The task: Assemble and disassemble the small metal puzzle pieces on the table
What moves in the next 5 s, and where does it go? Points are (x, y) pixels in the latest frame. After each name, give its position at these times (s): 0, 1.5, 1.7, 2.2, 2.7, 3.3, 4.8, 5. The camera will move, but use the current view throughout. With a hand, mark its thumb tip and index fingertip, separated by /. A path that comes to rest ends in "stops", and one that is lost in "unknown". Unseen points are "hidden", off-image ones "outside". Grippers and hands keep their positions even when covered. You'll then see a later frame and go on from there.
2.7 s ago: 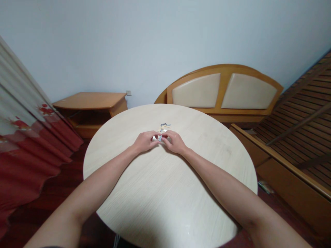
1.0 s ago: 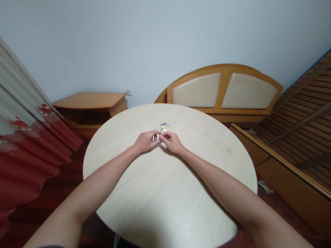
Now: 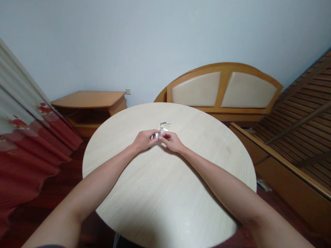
small gray puzzle piece: (159, 136) (159, 137) (159, 138) (158, 136) (144, 145) (142, 146) hidden hidden
left hand: (158, 139)/(161, 133) (158, 140)/(162, 135) (158, 140)/(162, 136) (157, 139)/(160, 133) (145, 150)/(145, 146) (141, 150)/(140, 145) (149, 135)/(150, 137) (150, 135)/(150, 137)
right hand: (158, 138)/(160, 140) (158, 138)/(160, 142) (158, 139)/(160, 143) (159, 136)/(161, 142) (161, 136)/(163, 143) (161, 137)/(163, 143) (167, 134)/(165, 135) (166, 135)/(164, 136)

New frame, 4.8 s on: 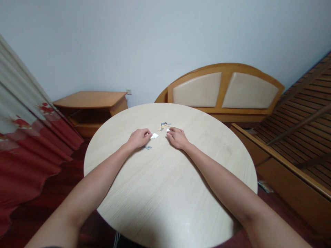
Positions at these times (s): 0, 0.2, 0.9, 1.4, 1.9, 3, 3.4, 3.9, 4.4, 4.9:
small white puzzle piece: (168, 130) (167, 132) (159, 137) stops
left hand: (150, 135)/(150, 137) (151, 135)/(151, 138) (158, 138)/(158, 140) (159, 137)/(158, 140) (158, 136)/(159, 138) (158, 139)/(159, 139) (158, 139)/(158, 139) (159, 139)/(158, 139) (160, 139)/(159, 138) (158, 138)/(159, 135)
right hand: (168, 134)/(166, 135) (166, 135)/(165, 136) (163, 139)/(158, 139) (161, 137)/(160, 139) (163, 136)/(160, 137) (163, 137)/(161, 137) (163, 138)/(162, 137) (162, 138)/(162, 138) (161, 139)/(160, 137) (162, 138)/(159, 137)

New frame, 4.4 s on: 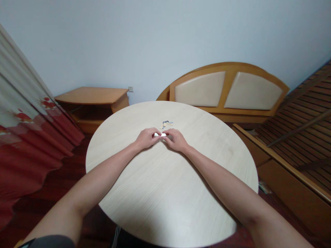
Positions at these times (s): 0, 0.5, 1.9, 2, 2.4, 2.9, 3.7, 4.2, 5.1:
small white puzzle piece: (163, 134) (162, 134) (162, 135) (162, 135) (162, 135) (152, 130) (152, 133) (152, 133) hidden
left hand: (162, 137)/(161, 137) (160, 136)/(161, 133) (159, 136)/(160, 136) (159, 136)/(160, 136) (159, 135)/(160, 136) (150, 131)/(151, 131) (150, 134)/(151, 132) (149, 131)/(150, 131) (155, 131)/(155, 131)
right hand: (163, 137)/(162, 135) (164, 137)/(161, 135) (164, 137)/(161, 135) (164, 137)/(161, 136) (164, 137)/(161, 135) (164, 134)/(162, 131) (164, 135)/(163, 134) (167, 133)/(164, 131) (169, 126)/(167, 126)

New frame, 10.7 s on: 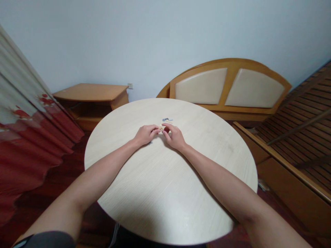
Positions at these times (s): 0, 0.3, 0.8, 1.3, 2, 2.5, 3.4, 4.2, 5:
small beige puzzle piece: (161, 128) (161, 128) (161, 129) (161, 129) (161, 129) (161, 128) (162, 128) (163, 129) (179, 132)
right hand: (163, 131)/(160, 126) (162, 131)/(160, 126) (162, 131)/(161, 128) (162, 131)/(161, 128) (162, 131)/(160, 130) (162, 131)/(160, 130) (163, 130)/(160, 132) (165, 129)/(163, 134) (184, 129)/(187, 132)

